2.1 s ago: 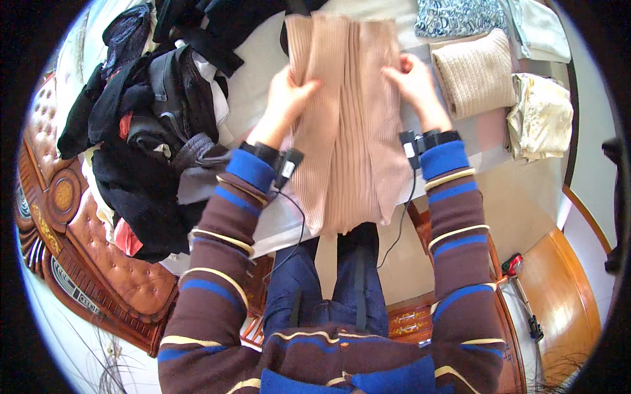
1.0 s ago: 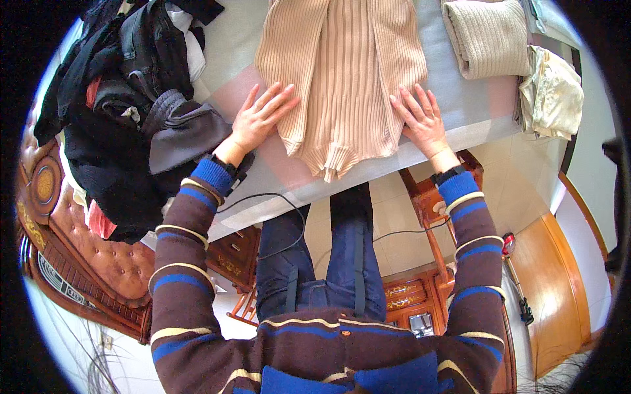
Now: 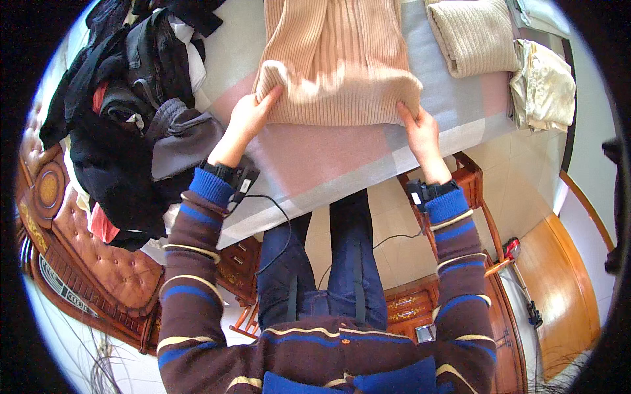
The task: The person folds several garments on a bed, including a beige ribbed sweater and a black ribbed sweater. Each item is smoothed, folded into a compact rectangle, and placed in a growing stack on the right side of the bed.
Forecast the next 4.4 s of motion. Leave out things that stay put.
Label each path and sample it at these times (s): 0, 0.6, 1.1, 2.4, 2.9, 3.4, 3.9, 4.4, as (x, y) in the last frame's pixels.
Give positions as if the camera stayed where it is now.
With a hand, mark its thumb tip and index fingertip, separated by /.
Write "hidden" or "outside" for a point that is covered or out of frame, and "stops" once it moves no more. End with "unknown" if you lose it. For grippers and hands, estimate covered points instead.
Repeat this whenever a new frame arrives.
beige ribbed turtleneck sweater: (337, 69) (335, 47) (327, 32) (343, 95) (342, 103) (342, 112) (341, 108) (348, 52)
left hand: (278, 93)/(272, 105) (273, 96)/(267, 91) (283, 87)/(257, 84) (271, 172)/(279, 147) (277, 133)/(287, 119) (267, 148)/(279, 137) (275, 125)/(284, 113) (278, 65)/(270, 61)
right hand: (399, 109)/(402, 110) (416, 98)/(419, 97) (413, 76)/(426, 79) (399, 150)/(411, 131) (407, 135)/(411, 123) (410, 154)/(402, 144) (410, 144)/(404, 129) (424, 72)/(426, 74)

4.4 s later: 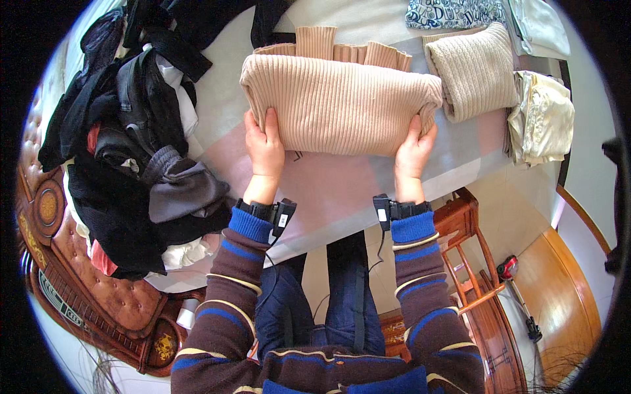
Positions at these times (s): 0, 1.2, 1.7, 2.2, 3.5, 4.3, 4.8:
beige ribbed turtleneck sweater: (341, 100) (339, 109) (343, 115) (343, 113) (356, 123) (371, 124) (364, 122)
left hand: (270, 112)/(262, 106) (333, 98)/(326, 63) (329, 89)/(323, 69) (331, 74)/(328, 57) (392, 101)/(404, 103) (387, 101)/(396, 100) (393, 100)/(391, 94)
right hand: (420, 117)/(421, 115) (361, 93)/(375, 63) (383, 82)/(389, 67) (381, 81)/(388, 56) (382, 156)/(392, 156) (378, 163)/(387, 161) (386, 135)/(399, 136)

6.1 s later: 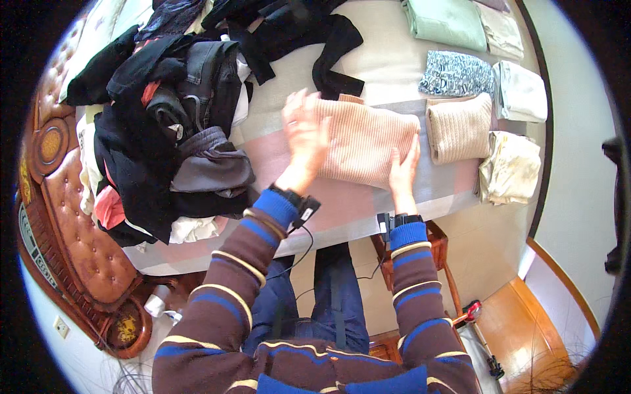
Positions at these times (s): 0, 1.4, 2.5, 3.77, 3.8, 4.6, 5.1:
beige ribbed turtleneck sweater: (363, 141) (367, 78) (359, 80) (420, 37) (425, 31) (437, 17) (448, 12)
left hand: (334, 122)/(322, 98) (318, 69)/(304, 60) (287, 42)/(268, 27) (370, 24)/(368, 30) (379, 16)/(375, 23) (439, 18)/outside (398, 3)/outside
right hand: (393, 148)/(415, 135) (427, 71)/(436, 69) (373, 90)/(394, 69) (471, 49)/(460, 47) (475, 41)/(465, 41) (444, 15)/(459, 3) (471, 34)/(480, 21)

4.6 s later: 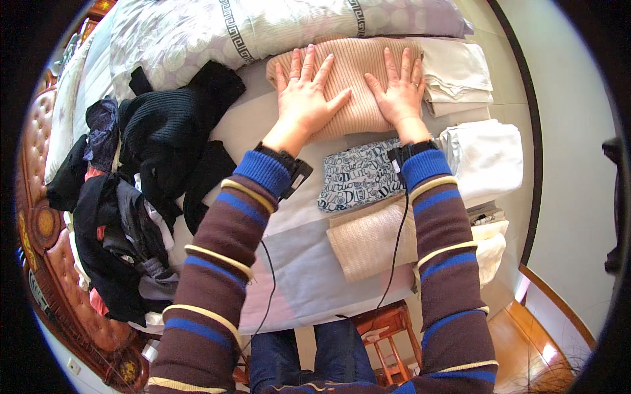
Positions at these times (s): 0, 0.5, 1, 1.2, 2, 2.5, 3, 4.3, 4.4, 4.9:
black ribbed sweater: (173, 128) (173, 128) (159, 181) (209, 286) outside outside outside (187, 348) (218, 307) (258, 260)
left hand: (348, 91)/(330, 52) (284, 93)/(246, 63) (195, 231)/(193, 225) (220, 324)/(221, 323) outside outside outside (150, 345)/(153, 349) (181, 332)/(187, 331) (227, 327)/(229, 315)
right hand: (365, 77)/(387, 48) (391, 110)/(409, 79) (324, 272)/(330, 250) (290, 277)/(296, 244) outside outside outside (322, 384)/(309, 389) (318, 351)/(307, 353) (314, 332)/(308, 329)

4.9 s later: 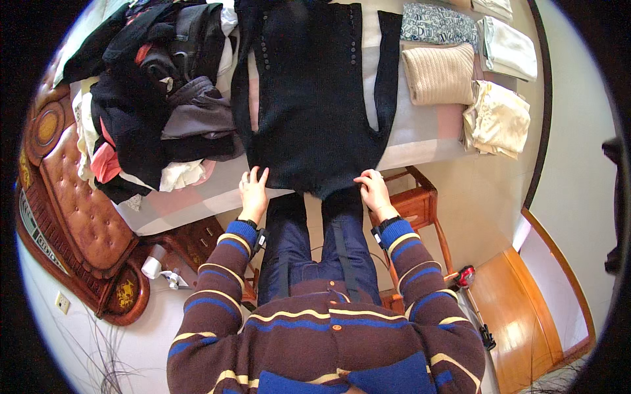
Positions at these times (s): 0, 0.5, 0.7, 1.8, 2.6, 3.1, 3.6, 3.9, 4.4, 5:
black ribbed sweater: (314, 98) (313, 105) (316, 102) (307, 88) (313, 91) (302, 96) (309, 79) (309, 73) (308, 83) (312, 89)
left hand: (261, 187)/(267, 170) (369, 171)/(367, 168) (383, 166)/(377, 150) (338, 169)/(329, 164) (342, 176)/(334, 175) (249, 144)/(232, 142) (286, 157)/(272, 143) (296, 171)/(284, 153) (301, 175)/(296, 158) (304, 176)/(296, 168)
right hand: (364, 185)/(359, 179) (392, 75)/(402, 58) (386, 53)/(398, 45) (345, 16)/(352, 12) (358, 35)/(372, 36) (337, 98)/(342, 92) (268, 102)/(271, 90) (245, 70)/(263, 58) (286, 27)/(295, 16) (316, 42)/(319, 33)

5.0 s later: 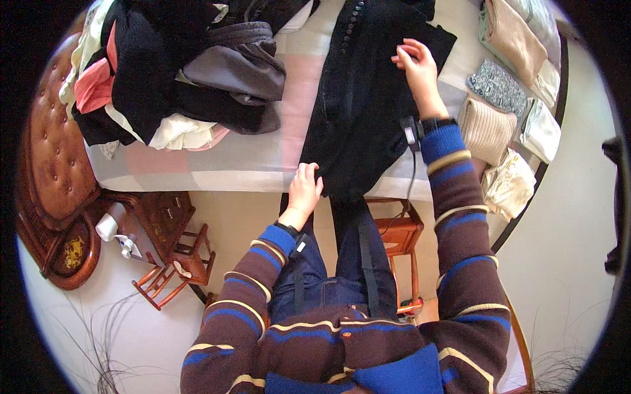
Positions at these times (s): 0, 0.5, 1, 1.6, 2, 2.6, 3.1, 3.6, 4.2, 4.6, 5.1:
black ribbed sweater: (370, 94) (369, 102) (363, 104) (363, 109) (358, 115) (368, 100) (373, 85) (359, 126) (369, 121) stops
left hand: (319, 179)/(316, 168) (332, 127)/(330, 114) (318, 118)/(310, 112) (318, 108)/(318, 94) (287, 145)/(314, 146) (326, 93)/(318, 98) (315, 100)/(312, 100) (307, 160)/(303, 159) (354, 89)/(336, 60) (346, 83)/(342, 53) (338, 116)/(333, 109)
right hand: (398, 51)/(403, 43) (342, 132)/(349, 121) (335, 121)/(345, 120) (352, 134)/(356, 126) (384, 174)/(368, 162) (403, 125)/(395, 130) (406, 130)/(405, 129) (394, 174)/(396, 174) (404, 109)/(424, 99) (413, 103)/(428, 91) (393, 136)/(398, 128)

